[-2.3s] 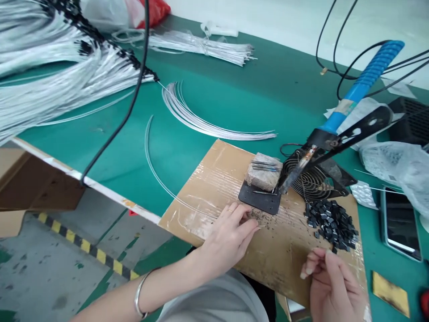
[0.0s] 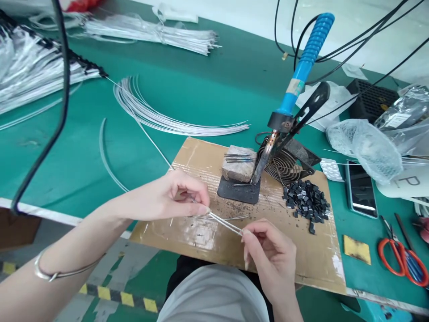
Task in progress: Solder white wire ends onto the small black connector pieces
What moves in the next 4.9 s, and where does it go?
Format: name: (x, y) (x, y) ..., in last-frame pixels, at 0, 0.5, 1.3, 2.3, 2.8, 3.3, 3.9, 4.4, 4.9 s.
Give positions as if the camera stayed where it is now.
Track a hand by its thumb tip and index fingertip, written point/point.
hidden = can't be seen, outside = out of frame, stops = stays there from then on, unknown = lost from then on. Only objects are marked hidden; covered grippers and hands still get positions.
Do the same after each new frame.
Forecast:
thin white wire pair: (161, 154) (165, 162) (175, 177) (174, 178) (174, 179) (174, 179) (173, 181) stops
left hand: (210, 210)/(202, 220) (216, 216)/(218, 218) (241, 214)/(235, 226) (239, 217)/(235, 231) (237, 215)/(236, 228) (238, 215)/(237, 225) (235, 215)/(236, 225) (235, 218)/(236, 228) (233, 217)/(236, 225)
right hand: (244, 232)/(240, 241) (244, 229)/(241, 237) (251, 219)/(244, 216) (249, 220)/(243, 226) (249, 218)/(243, 222) (252, 216)/(243, 215) (248, 219)/(244, 219) (249, 219)/(245, 225) (248, 219)/(243, 224)

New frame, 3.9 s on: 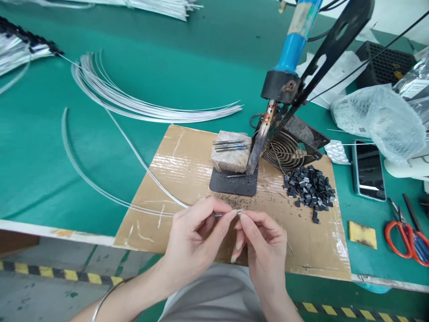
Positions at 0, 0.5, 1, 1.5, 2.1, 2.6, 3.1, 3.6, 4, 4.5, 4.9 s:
thin white wire pair: (155, 178) (154, 178) (155, 180) (155, 182) (127, 207) (131, 200) (135, 203) stops
thin white wire pair: hidden hidden hidden hidden hidden hidden (137, 109) (112, 101) (95, 103) (50, 134) (113, 172)
left hand: (229, 212)/(231, 223) (230, 216)/(231, 228) (227, 214)/(230, 224) (227, 216)/(231, 224) (220, 210)/(227, 213) (217, 202)/(229, 191) (200, 118)/(199, 120) (173, 89)/(173, 90) (173, 98)/(171, 103) (162, 183)/(149, 192) (188, 214)/(177, 227)
right hand: (244, 217)/(240, 217) (245, 219)/(240, 225) (244, 218)/(239, 224) (241, 220)/(237, 224) (314, 222)/(297, 222) (306, 223)/(290, 226) (300, 225)/(288, 225) (297, 225)/(287, 226) (296, 224)/(284, 226) (280, 228)/(268, 235) (235, 230)/(235, 245)

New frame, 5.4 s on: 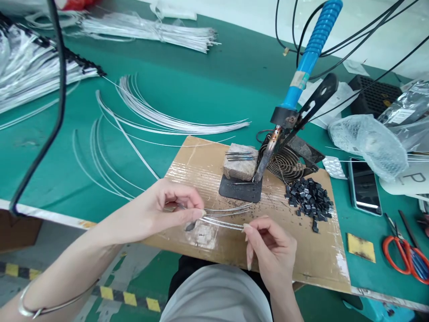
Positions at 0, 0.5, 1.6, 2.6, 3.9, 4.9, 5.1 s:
thin white wire pair: (154, 174) (165, 170) (166, 172) (164, 173) (144, 209) (144, 207) (145, 205)
left hand: (206, 212)/(199, 224) (240, 221)/(231, 235) (238, 217)/(234, 230) (239, 216)/(237, 228) (236, 218)/(236, 229) (235, 221)/(235, 230) (236, 222)/(235, 232)
right hand: (245, 224)/(245, 238) (248, 225)/(247, 236) (251, 222)/(245, 225) (251, 222)/(242, 219) (252, 221)/(246, 222) (251, 224)/(246, 228) (251, 224)/(247, 231)

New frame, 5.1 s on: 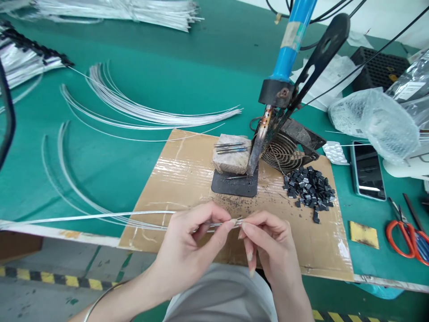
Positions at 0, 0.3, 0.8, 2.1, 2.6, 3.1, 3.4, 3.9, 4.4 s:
thin white wire pair: (114, 215) (113, 214) (114, 217) (129, 213) (135, 170) (145, 95) (110, 223) (129, 218) (127, 216)
left hand: (229, 221)/(228, 233) (229, 220)/(228, 233) (228, 218)/(229, 228) (229, 214)/(237, 217) unknown
right hand: (245, 224)/(242, 231) (244, 223)/(239, 232) (246, 222)/(240, 225) (300, 221)/(291, 221) unknown

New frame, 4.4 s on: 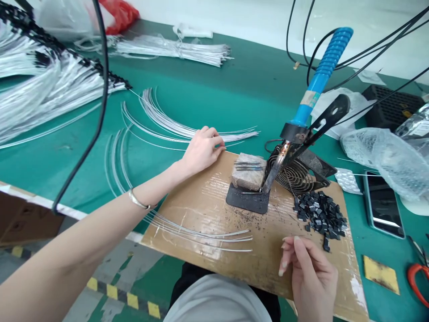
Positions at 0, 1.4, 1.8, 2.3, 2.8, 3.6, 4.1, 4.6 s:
thin white wire pair: (173, 140) (171, 180) (172, 185) (165, 194) (160, 197) stops
left hand: (223, 145)/(222, 148) (221, 230)/(211, 242) (229, 229)/(225, 237) (252, 230)/(245, 244) (249, 223)/(244, 236) (246, 225)/(241, 239) stops
right hand: (296, 240)/(286, 240) (266, 244)/(258, 247) (254, 246)/(251, 262) (263, 235)/(255, 246) (261, 228)/(253, 223) (258, 230)/(253, 233) stops

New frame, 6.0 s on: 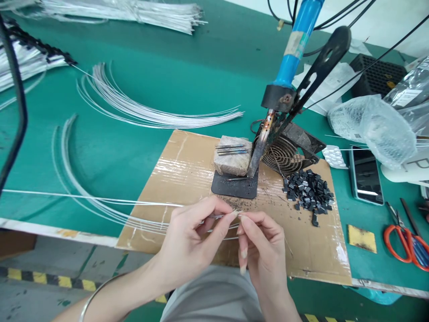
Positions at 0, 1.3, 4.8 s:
thin white wire pair: (115, 200) (117, 201) (135, 210)
left hand: (230, 213)/(231, 224) (227, 213)/(232, 220) (172, 96)/(172, 104)
right hand: (245, 219)/(241, 224) (260, 216)/(250, 213) unknown

